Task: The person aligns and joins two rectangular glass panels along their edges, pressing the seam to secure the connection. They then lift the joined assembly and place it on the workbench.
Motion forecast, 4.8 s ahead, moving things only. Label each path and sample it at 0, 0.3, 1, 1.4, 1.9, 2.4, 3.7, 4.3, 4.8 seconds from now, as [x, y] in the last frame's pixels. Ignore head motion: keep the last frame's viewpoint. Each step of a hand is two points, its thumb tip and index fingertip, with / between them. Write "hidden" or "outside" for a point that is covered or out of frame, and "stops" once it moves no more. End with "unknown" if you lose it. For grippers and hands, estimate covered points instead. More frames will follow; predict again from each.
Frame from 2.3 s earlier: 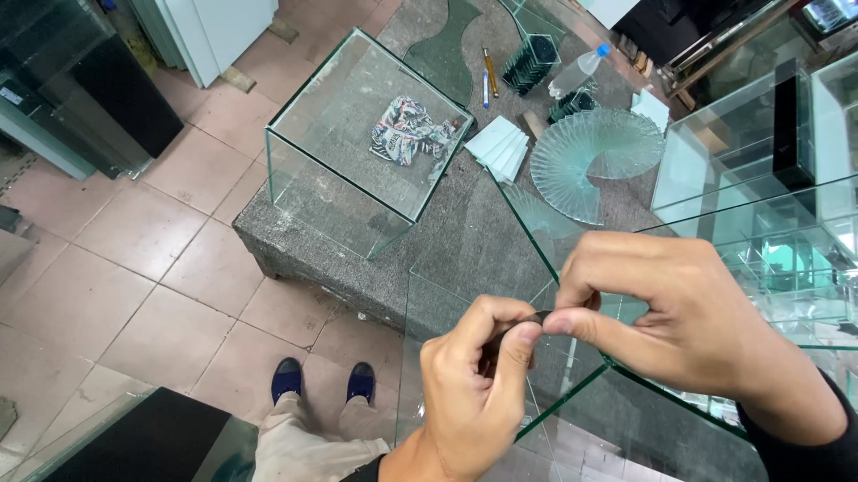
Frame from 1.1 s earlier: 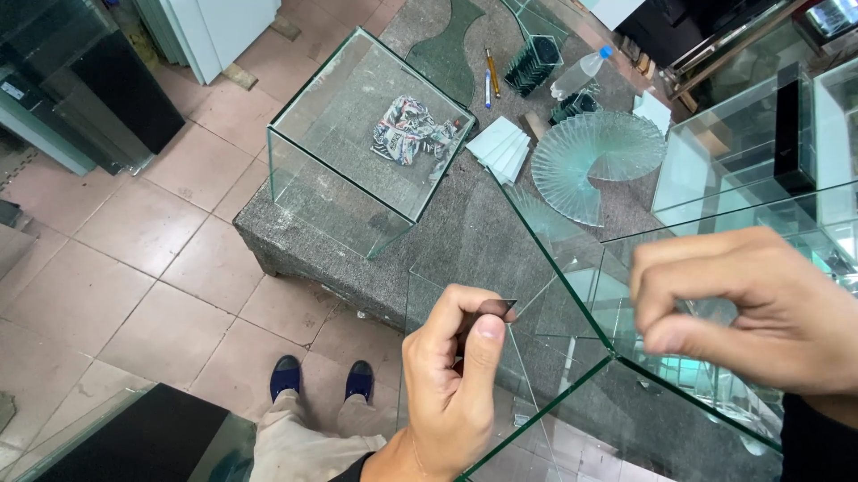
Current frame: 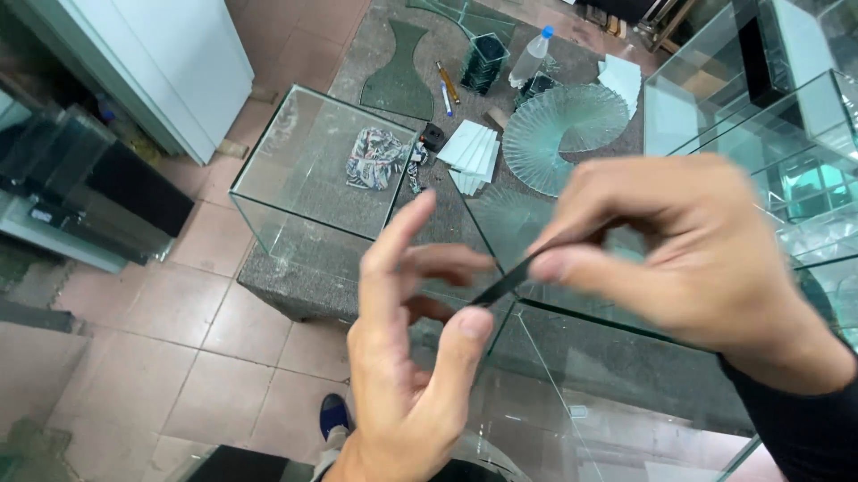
joined clear glass panel assembly: [590, 375] [590, 375] [590, 375] [590, 375] [573, 325] [609, 336] [621, 286] [620, 284] [553, 298]
thin dark scraper blade: [509, 280] [730, 209] outside outside outside [853, 451] [717, 344] [803, 349] [755, 355]
left hand: [486, 316]/[425, 209] [669, 450]/[707, 423] [684, 454]/[689, 439] [628, 411]/[650, 382] [635, 375]/[642, 322] [666, 284]/[662, 228] [672, 208]/[662, 210] [629, 187]/[624, 179] [434, 207]/[428, 183]
right hand: [532, 266]/[548, 267] [786, 147]/[765, 176] outside outside outside/[851, 450] outside/[821, 438] [668, 341]/[687, 310] [810, 355]/[806, 342] [733, 346]/[741, 327]

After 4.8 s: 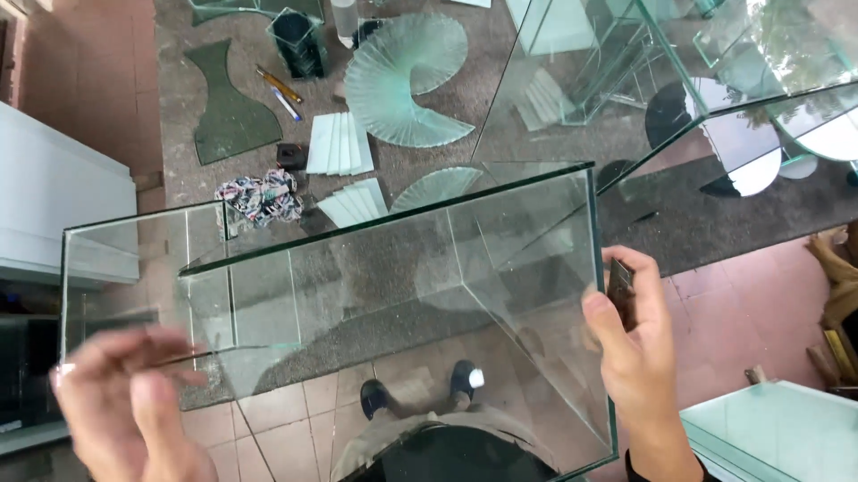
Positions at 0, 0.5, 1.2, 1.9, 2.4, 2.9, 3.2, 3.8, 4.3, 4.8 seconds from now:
joined clear glass panel assembly: [416, 319] [399, 248] [374, 161] [368, 142] [355, 145] [316, 155] [295, 143] [284, 159] [264, 167] [278, 160]
thin dark scraper blade: [621, 289] [572, 174] [520, 105] [533, 97] [548, 103] [442, 148] [371, 179] [211, 247] [198, 255] [197, 255]
left hand: [155, 374]/[149, 339] [286, 372]/[317, 387] [246, 229]/[282, 242] [243, 276]/[278, 270] [213, 264]/[250, 271] [211, 261]/[255, 277] [189, 280]/[253, 272] [185, 279]/[253, 268] [180, 282]/[251, 272] [185, 281]/[249, 275]
right hand: [594, 294]/[602, 259] [542, 170]/[544, 163] [495, 106]/[498, 109] [515, 103]/[511, 90] [558, 83]/[547, 71] [586, 128]/[614, 102] [281, 196]/[287, 200] [213, 235]/[205, 241] [208, 238]/[196, 250] [203, 237]/[192, 248]

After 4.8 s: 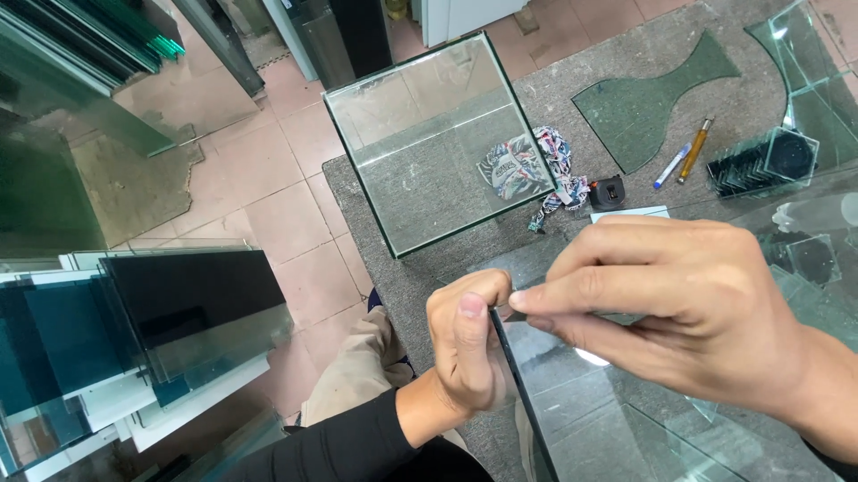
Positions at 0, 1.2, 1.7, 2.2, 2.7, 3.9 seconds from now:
joined clear glass panel assembly: [690, 388] [691, 400] [699, 411] [702, 414] [703, 416] [680, 415]
right hand: [541, 316]/[522, 305] [547, 337]/[533, 339] [551, 337]/[533, 339] [546, 334]/[534, 333] [556, 369]/[544, 369] [565, 385]/[550, 382]

